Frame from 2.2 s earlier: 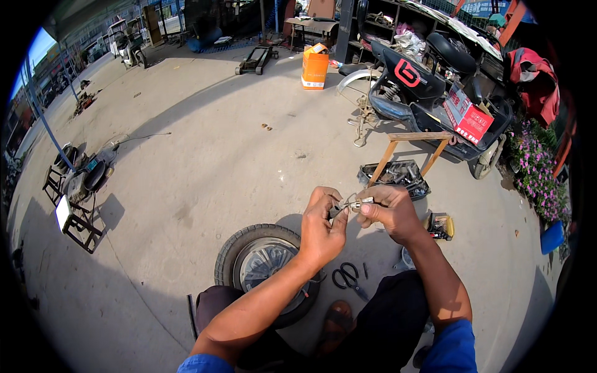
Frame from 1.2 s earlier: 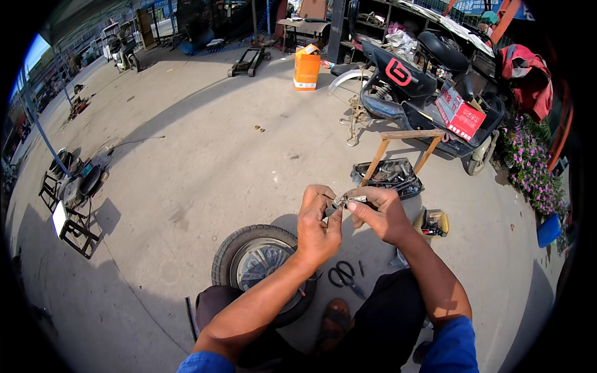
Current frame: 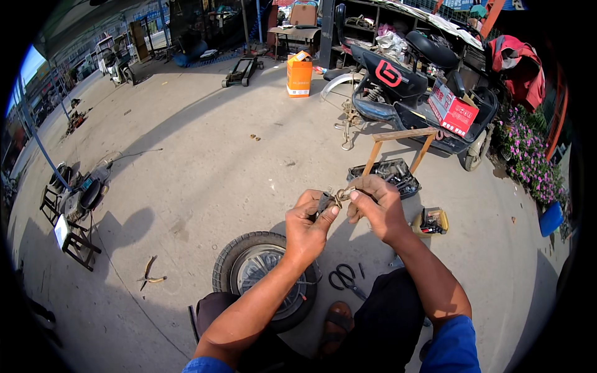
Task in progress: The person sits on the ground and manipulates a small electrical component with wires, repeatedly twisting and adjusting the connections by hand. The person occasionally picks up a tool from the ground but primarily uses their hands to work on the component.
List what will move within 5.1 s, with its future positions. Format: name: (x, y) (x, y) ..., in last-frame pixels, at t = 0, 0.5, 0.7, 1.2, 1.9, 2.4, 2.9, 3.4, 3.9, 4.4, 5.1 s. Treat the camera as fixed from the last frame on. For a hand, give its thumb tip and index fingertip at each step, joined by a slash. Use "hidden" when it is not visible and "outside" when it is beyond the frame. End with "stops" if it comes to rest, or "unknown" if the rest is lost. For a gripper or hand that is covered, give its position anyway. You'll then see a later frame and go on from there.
left hand: (338, 208)/(336, 208) (341, 209)/(338, 208) (339, 207)/(339, 205) (326, 194)/(331, 193) (342, 209)/(334, 218) (339, 207)/(338, 207) (336, 206)/(333, 205) (330, 205)/(328, 202) (332, 206)/(331, 204) (340, 209)/(342, 201) (338, 208)/(341, 197)
right hand: (353, 193)/(350, 188) (344, 200)/(339, 195) (347, 195)/(340, 194) (360, 185)/(352, 184) (359, 185)/(351, 186) (352, 187)/(344, 192) (347, 188)/(340, 192) (343, 196)/(336, 193) (340, 203)/(334, 191) (350, 194)/(343, 187) (357, 185)/(347, 186)

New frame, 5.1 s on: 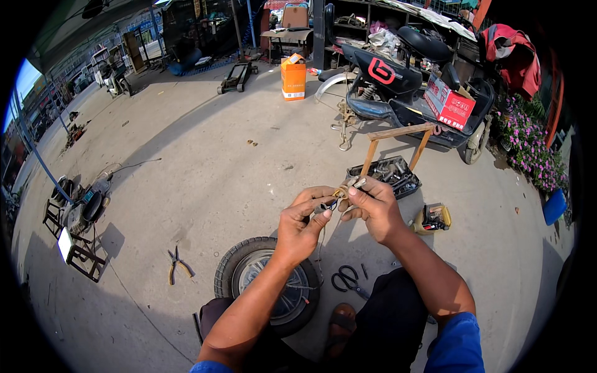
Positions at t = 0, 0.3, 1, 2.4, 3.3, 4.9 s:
left hand: (333, 212)/(335, 201) (331, 213)/(333, 204) (334, 211)/(323, 210) (330, 205)/(320, 211) (332, 209)/(325, 211) (329, 209)/(330, 220)
right hand: (351, 188)/(342, 189) (349, 191)/(341, 192) (343, 202)/(340, 192) (347, 195)/(345, 195) (342, 201)/(338, 200) (352, 184)/(344, 187)

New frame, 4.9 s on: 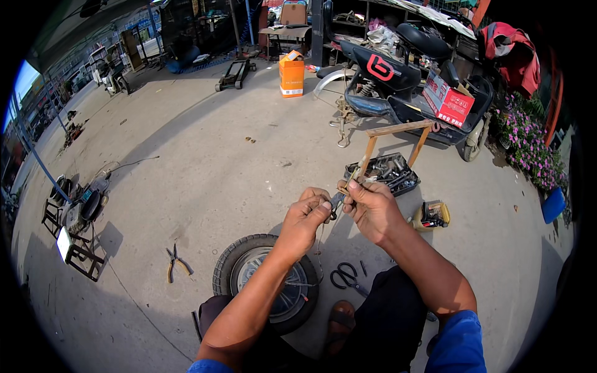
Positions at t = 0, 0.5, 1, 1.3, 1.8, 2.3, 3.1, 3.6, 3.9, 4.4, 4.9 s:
left hand: (328, 205)/(330, 216) (333, 205)/(338, 215) (335, 209)/(332, 220) (333, 211)/(330, 219) (329, 204)/(326, 210) (327, 205)/(327, 206) (333, 203)/(329, 212) (327, 200)/(329, 204) (335, 203)/(334, 204) (335, 206)/(330, 199) (332, 205)/(337, 205)
right hand: (351, 180)/(343, 183) (349, 182)/(339, 185) (347, 195)/(341, 184) (347, 195)/(343, 183) (344, 196)/(341, 184) (341, 201)/(340, 190) (339, 208)/(336, 192) (343, 201)/(334, 192) (348, 194)/(339, 185) (346, 195)/(342, 194) (345, 197)/(344, 197)

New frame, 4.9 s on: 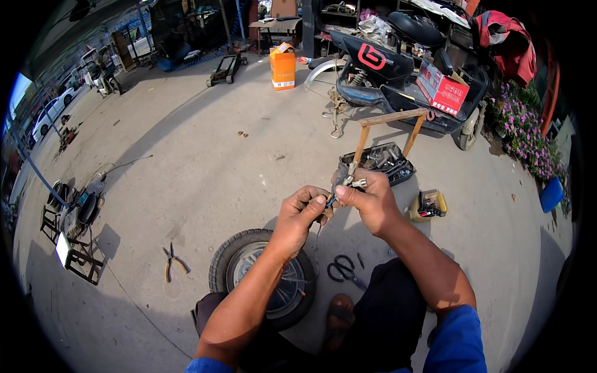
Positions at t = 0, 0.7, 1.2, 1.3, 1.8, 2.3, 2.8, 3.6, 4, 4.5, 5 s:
wire harness with plastic connectors: (336, 192) (337, 193) (339, 192) (341, 190) (351, 180) (342, 186) (291, 179) (317, 198) (322, 197) (324, 202) (320, 201)
thin metal pick: hidden hidden hidden hidden hidden hidden (400, 251) (381, 219) (343, 211) (341, 208) (338, 205)
left hand: (323, 198)/(329, 198) (335, 206)/(333, 205) (337, 210)/(332, 202) (338, 208)/(334, 202) (332, 198)/(330, 203) (334, 196)/(336, 200) (288, 184)/(294, 199) (312, 202)/(314, 215) (311, 202)/(317, 211) (326, 208)/(325, 209) (320, 203)/(316, 212)
right hand: (336, 189)/(336, 189) (344, 183)/(339, 188) (346, 181)/(341, 184) (349, 179)/(344, 185) (366, 165)/(356, 169) (351, 179)/(347, 183) (397, 255)/(397, 253) (384, 222)/(380, 224) (341, 208)/(333, 197) (333, 204)/(332, 201) (345, 206)/(334, 195)

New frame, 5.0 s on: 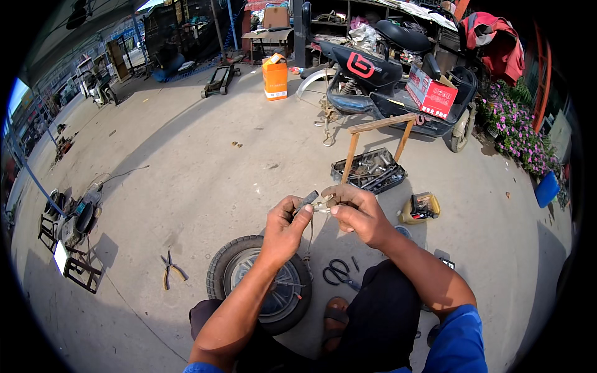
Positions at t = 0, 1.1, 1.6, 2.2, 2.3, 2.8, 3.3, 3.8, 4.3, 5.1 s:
wire harness with plastic connectors: (312, 205) (310, 209) (313, 212) (318, 209) (318, 208) (319, 205) (327, 207) (326, 205) (326, 209) (325, 211)
left hand: (311, 207)/(308, 215) (313, 210)/(312, 213) (314, 215)/(313, 216) (320, 211)/(319, 216) (320, 210)/(319, 215) (319, 208)/(315, 216) (325, 211)/(320, 218) (323, 207)/(315, 214) (323, 212)/(317, 218) (323, 215)/(317, 221)

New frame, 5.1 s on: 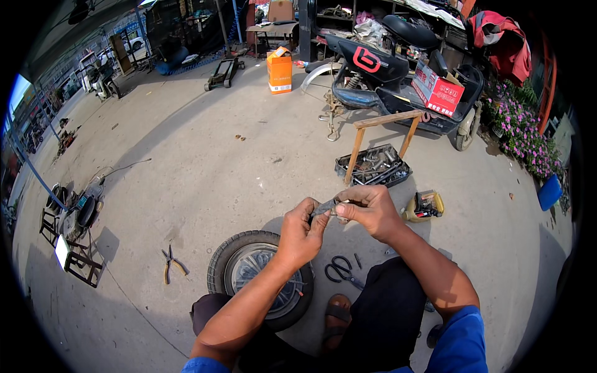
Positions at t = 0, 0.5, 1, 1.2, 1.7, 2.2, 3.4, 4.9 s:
left hand: (327, 212)/(320, 218) (326, 212)/(320, 217) (327, 208)/(321, 217) (328, 207)/(323, 216) (328, 204)/(323, 198) (345, 226)/(339, 212) (328, 211)/(318, 216) (329, 209)/(331, 213)
right hand: (337, 209)/(336, 203) (333, 206)/(334, 204) (338, 202)/(340, 198) (337, 203)/(337, 192) (345, 189)/(339, 195) stops

